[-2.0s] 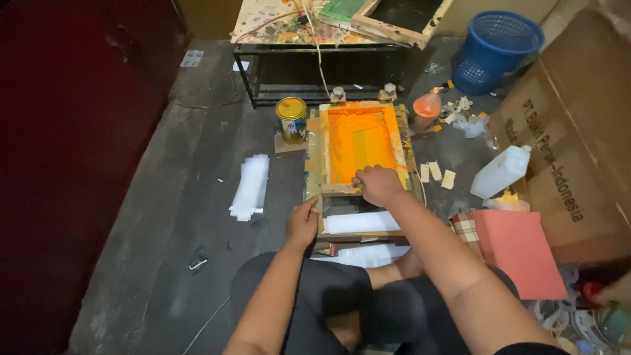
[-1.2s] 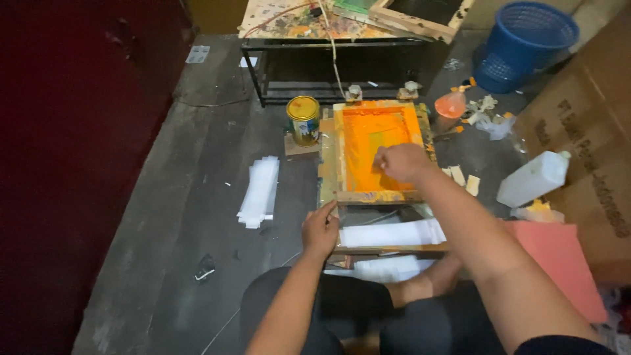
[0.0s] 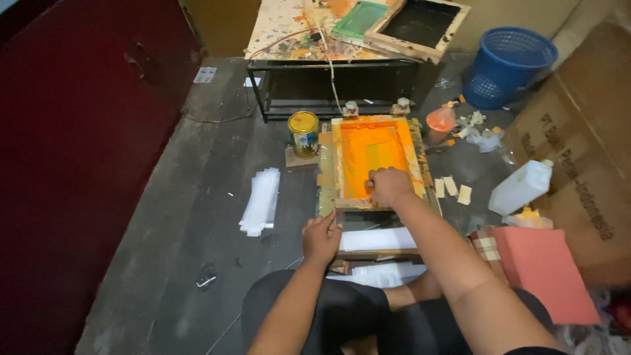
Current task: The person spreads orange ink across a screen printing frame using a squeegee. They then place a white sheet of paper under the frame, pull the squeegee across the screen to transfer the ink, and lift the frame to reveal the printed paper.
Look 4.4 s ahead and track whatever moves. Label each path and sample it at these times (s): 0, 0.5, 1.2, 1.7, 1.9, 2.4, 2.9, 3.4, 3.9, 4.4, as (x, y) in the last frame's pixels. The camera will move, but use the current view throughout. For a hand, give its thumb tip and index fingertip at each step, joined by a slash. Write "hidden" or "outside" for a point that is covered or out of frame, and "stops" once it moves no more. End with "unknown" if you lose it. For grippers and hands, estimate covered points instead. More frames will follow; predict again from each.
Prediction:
wooden squeegee with orange ink: (372, 184) (374, 196) (372, 151) (368, 152) (370, 156) (374, 194) (373, 193) (374, 156) (365, 151) (372, 175)
right hand: (376, 191)/(373, 184) (377, 202)/(374, 193) (378, 157)/(371, 152) (372, 159)/(369, 157) (371, 169)/(368, 159) (376, 202)/(374, 194) (374, 195)/(377, 198) (376, 156)/(376, 156) (368, 161)/(366, 151) (374, 187)/(371, 175)

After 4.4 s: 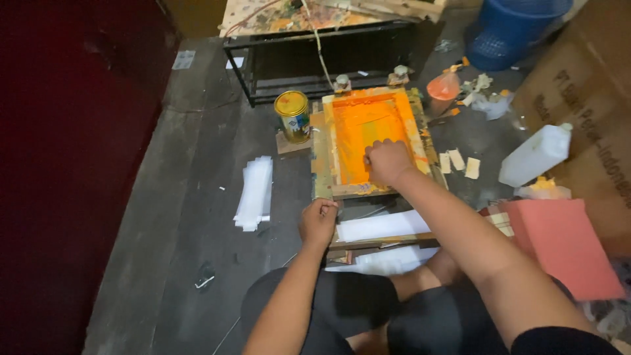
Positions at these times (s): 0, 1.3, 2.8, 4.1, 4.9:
wooden squeegee with orange ink: (370, 159) (455, 164) (435, 170) (453, 137) (478, 135)
wooden screen printing frame with orange ink: (374, 141) (374, 141) (374, 141) (377, 129) (377, 107)
left hand: (335, 207)/(335, 207) (339, 203)/(325, 189) (355, 213)/(334, 193) (327, 196)/(326, 177) (307, 160)/(319, 136)
right hand: (373, 172)/(369, 158) (465, 155)/(465, 141) (426, 186)/(431, 170) (433, 168)/(442, 132) (489, 139)/(485, 125)

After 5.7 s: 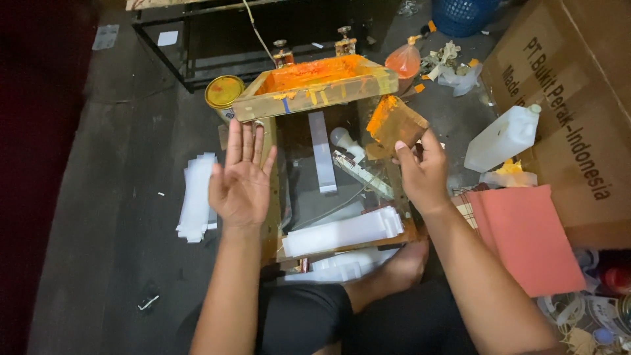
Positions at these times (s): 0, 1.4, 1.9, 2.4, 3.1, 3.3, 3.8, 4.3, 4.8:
wooden squeegee with orange ink: (397, 123) (397, 126) (400, 131) (411, 149) (413, 178) (423, 176) (402, 144) (376, 155) (370, 159)
wooden screen printing frame with orange ink: (315, 84) (316, 86) (317, 88) (319, 103) (322, 122) (322, 133) stops
translucent white paper strip: (321, 152) (333, 161) (337, 218) (339, 212) (341, 199) (344, 205) (343, 199) (339, 193) (341, 195)
left hand: (215, 164)/(234, 121) (317, 204)/(325, 199) (285, 226)/(298, 225) (284, 214)/(284, 212) (283, 205)/(279, 206) (290, 210)/(285, 208) (291, 212)/(290, 207) stops
right hand: (400, 144)/(399, 135) (396, 147)/(401, 132) (400, 146)/(404, 133) (423, 155)/(420, 138) (423, 179)/(416, 172) (436, 174)/(437, 177) (415, 141)/(421, 127) (385, 149)/(389, 142) (380, 152)/(388, 141)

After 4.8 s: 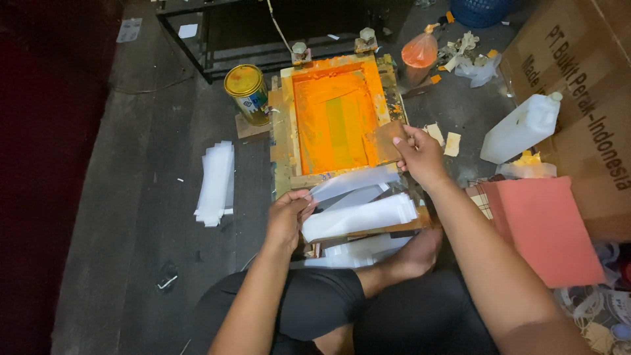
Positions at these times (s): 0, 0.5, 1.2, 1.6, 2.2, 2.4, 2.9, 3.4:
translucent white paper strip: (355, 180) (357, 185) (357, 176) (348, 173) (350, 168) (358, 166) (361, 159) (354, 156)
left hand: (310, 199)/(308, 192) (310, 201)/(310, 196) (309, 193)/(306, 188) (304, 189)/(301, 184) (301, 189)/(297, 185) (311, 194)/(306, 189) (320, 200)/(315, 193) (318, 199)/(313, 196)
right hand: (395, 139)/(403, 129) (394, 139)/(404, 128) (411, 124)/(415, 115) (390, 152)/(384, 131) (395, 148)/(394, 136) (402, 140)/(404, 129) (398, 140)/(401, 128) (363, 162)/(362, 160)

